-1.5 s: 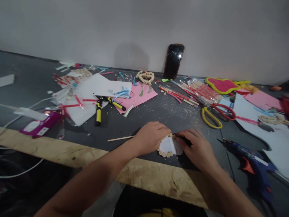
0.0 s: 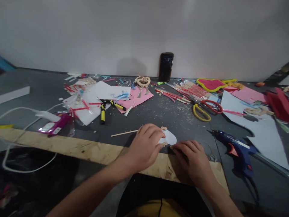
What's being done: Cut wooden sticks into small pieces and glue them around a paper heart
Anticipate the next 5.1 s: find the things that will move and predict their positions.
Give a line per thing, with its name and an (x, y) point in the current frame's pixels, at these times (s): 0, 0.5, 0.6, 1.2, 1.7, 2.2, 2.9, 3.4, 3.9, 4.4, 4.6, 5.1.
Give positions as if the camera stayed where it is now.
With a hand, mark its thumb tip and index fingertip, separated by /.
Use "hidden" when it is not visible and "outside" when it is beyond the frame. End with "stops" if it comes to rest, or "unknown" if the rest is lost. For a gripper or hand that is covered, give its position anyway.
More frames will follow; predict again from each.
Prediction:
left hand: (162, 143)/(165, 137) (164, 147)/(167, 142) (164, 148)/(166, 142) (163, 147)/(166, 143) (161, 146)/(166, 141) (146, 143)/(153, 138) (152, 143)/(156, 138) (160, 146)/(163, 143) (161, 147)/(163, 143) (160, 147)/(163, 143) (158, 146)/(163, 142) (158, 146)/(163, 142)
right hand: (175, 149)/(173, 147) (175, 148)/(172, 144) (174, 148)/(172, 146) (173, 146)/(171, 145) (172, 146)/(171, 146) (191, 150)/(185, 144) (176, 148)/(174, 144) (174, 146)/(172, 145) (172, 142)/(170, 140) stops

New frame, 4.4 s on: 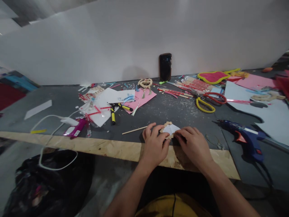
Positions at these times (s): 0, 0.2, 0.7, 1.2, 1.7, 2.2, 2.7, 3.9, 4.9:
left hand: (167, 139)/(169, 135) (165, 139)/(169, 135) (165, 138)/(169, 135) (165, 139)/(169, 136) (165, 138)/(169, 135) (166, 139)/(169, 135) (167, 139)/(169, 136) (157, 135)/(164, 131) (165, 119)/(170, 119)
right hand: (177, 134)/(176, 134) (177, 134)/(176, 134) (179, 134)/(176, 134) (179, 134)/(176, 134) (179, 135)/(176, 134) (178, 135)/(176, 134) (180, 138)/(178, 137) (179, 139)/(177, 137) (178, 122)/(176, 123)

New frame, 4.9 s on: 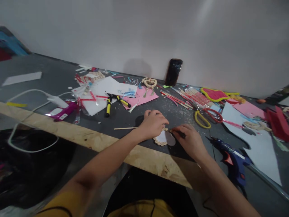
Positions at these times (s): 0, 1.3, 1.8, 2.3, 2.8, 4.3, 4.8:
left hand: (163, 125)/(168, 126) (164, 128)/(167, 130) (161, 126)/(165, 126) (162, 130)/(165, 127) (163, 132)/(166, 129) (166, 132)/(166, 133) (166, 131)/(166, 132)
right hand: (175, 131)/(172, 131) (171, 131)/(171, 132) (172, 132)/(169, 130) (173, 131)/(171, 131) (173, 134)/(172, 134) (172, 136)/(171, 136) (172, 137)/(171, 135)

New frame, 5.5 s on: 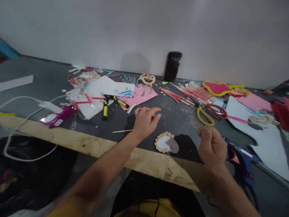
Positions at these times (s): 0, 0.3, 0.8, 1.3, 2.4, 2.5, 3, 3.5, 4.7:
left hand: (159, 115)/(161, 111) (158, 113)/(158, 108) (159, 128)/(161, 120) (161, 161)/(165, 154) (165, 169)/(167, 155) (165, 169)/(167, 155) (164, 168)/(167, 155) (164, 168)/(167, 156) (152, 153)/(156, 146)
right hand: (205, 129)/(198, 135) (238, 162)/(228, 163) (242, 178)/(250, 168) (238, 165)/(247, 159) (177, 139)/(174, 135) (176, 139)/(174, 136) (177, 138)/(173, 137) (177, 138)/(173, 137) (181, 144)/(177, 139)

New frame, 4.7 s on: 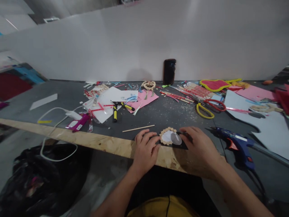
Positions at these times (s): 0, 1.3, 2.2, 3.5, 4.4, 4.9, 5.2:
blue hot glue gun: (238, 143) (238, 143) (258, 145) (215, 143) (211, 152) stops
left hand: (157, 144)/(160, 138) (153, 143)/(159, 137) (163, 138)/(165, 130) (179, 130)/(180, 129) (180, 135)/(182, 134) (180, 136)/(182, 134) (179, 136)/(180, 133)
right hand: (182, 135)/(179, 132) (243, 154)/(243, 148) (253, 158)/(252, 156) (217, 153)/(206, 151) (211, 162)/(205, 159) (212, 164)/(204, 159) (212, 164)/(204, 162)

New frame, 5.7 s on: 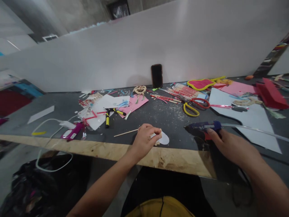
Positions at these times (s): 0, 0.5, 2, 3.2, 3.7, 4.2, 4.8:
left hand: (160, 135)/(162, 134) (177, 145)/(175, 146) (155, 129)/(158, 125) (157, 128)/(160, 128) stops
right hand: (207, 130)/(215, 141) (197, 142)/(198, 140) (167, 131)/(166, 135) (164, 131)/(163, 131) stops

